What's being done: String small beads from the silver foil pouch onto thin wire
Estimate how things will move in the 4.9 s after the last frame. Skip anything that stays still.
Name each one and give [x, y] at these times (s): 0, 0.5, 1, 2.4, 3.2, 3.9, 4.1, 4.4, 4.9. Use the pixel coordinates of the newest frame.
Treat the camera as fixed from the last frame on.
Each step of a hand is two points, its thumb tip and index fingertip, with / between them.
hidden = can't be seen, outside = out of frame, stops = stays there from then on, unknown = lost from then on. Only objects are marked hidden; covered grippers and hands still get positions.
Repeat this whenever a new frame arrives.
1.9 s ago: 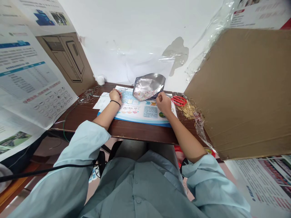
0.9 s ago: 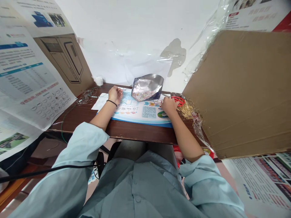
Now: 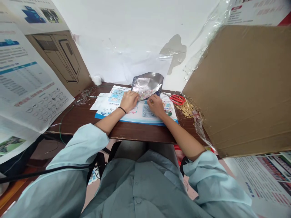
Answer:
left hand: [139, 98]/[141, 99] [139, 102]/[141, 103] [140, 98]/[144, 97] [145, 102]/[144, 100] stops

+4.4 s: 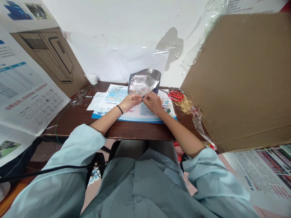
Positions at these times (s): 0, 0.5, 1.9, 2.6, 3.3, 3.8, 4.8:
thin beading wire: [143, 97] [143, 97] [143, 98] [142, 98] [140, 98] [137, 94] [136, 89]
left hand: [143, 100]/[142, 98] [143, 100]/[141, 98] [143, 101]/[141, 99] [144, 98]/[141, 100] [137, 93]/[136, 96] [119, 86]/[119, 87] [114, 88]/[113, 88]
right hand: [145, 98]/[146, 101] [145, 98]/[146, 101] [145, 99]/[146, 101] [143, 99]/[142, 100] [143, 99]/[143, 99] [146, 98]/[146, 100] [157, 89]/[157, 91]

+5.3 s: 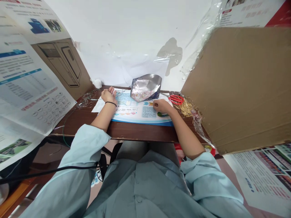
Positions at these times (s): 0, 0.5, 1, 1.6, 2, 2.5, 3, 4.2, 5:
thin beading wire: [135, 99] [145, 99] [143, 102] [143, 101] [143, 102] stops
left hand: [106, 90]/[107, 89] [130, 88]/[129, 91] [143, 101]/[141, 104] [140, 98]/[139, 101] [139, 104]/[142, 104] [138, 103]/[141, 103] [139, 104]/[141, 105] [140, 99]/[140, 100] [137, 101]/[136, 101]
right hand: [156, 106]/[155, 108] [158, 103]/[158, 104] [144, 105]/[143, 105] [147, 101]/[145, 103] [146, 104]/[145, 106] [147, 104]/[144, 105] [146, 105]/[145, 107] [147, 105]/[145, 106] [145, 107]/[144, 109]

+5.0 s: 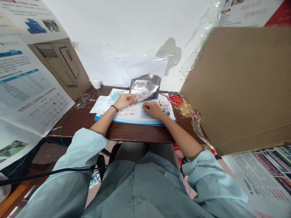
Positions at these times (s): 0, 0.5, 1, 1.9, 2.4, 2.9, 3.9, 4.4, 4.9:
left hand: [136, 101]/[135, 101] [137, 97]/[134, 97] [140, 104]/[139, 102] [141, 102]/[140, 103] stops
right hand: [144, 108]/[143, 110] [145, 106]/[144, 108] [145, 103]/[145, 105] [144, 105]/[144, 107] [144, 104]/[144, 106] [145, 102]/[145, 104] stops

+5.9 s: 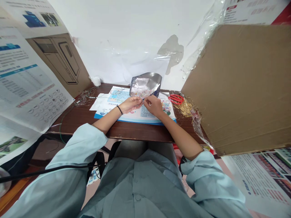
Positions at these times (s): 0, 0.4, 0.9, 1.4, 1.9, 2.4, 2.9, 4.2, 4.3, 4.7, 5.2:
thin beading wire: [143, 100] [142, 101] [141, 100] [136, 94] [133, 97] [141, 97] [141, 103] [142, 101] [142, 103] [142, 103] [143, 99]
left hand: [143, 101]/[141, 102] [144, 102]/[142, 103] [142, 98]/[139, 100] [112, 86]/[115, 84] [106, 87]/[108, 87] [119, 88]/[119, 88] [143, 102]/[141, 104] [136, 102]/[138, 103] [136, 102]/[138, 103] [136, 103]/[140, 103] [134, 97]/[136, 95]
right hand: [145, 101]/[145, 104] [143, 102]/[143, 103] [144, 102]/[143, 102] [150, 97]/[152, 98] [153, 106]/[152, 106] [160, 104]/[158, 105] [141, 106]/[141, 103] [144, 103]/[145, 106] [144, 103]/[145, 106] [143, 104]/[145, 106] [145, 102]/[145, 103]

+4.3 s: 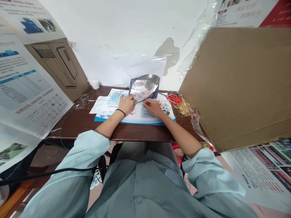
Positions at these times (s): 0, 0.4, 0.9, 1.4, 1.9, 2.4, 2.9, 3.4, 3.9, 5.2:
left hand: [135, 103]/[137, 104] [135, 104]/[139, 104] [133, 98]/[135, 97] [138, 107]/[138, 107] [141, 104]/[141, 103] [139, 102]/[140, 100] stops

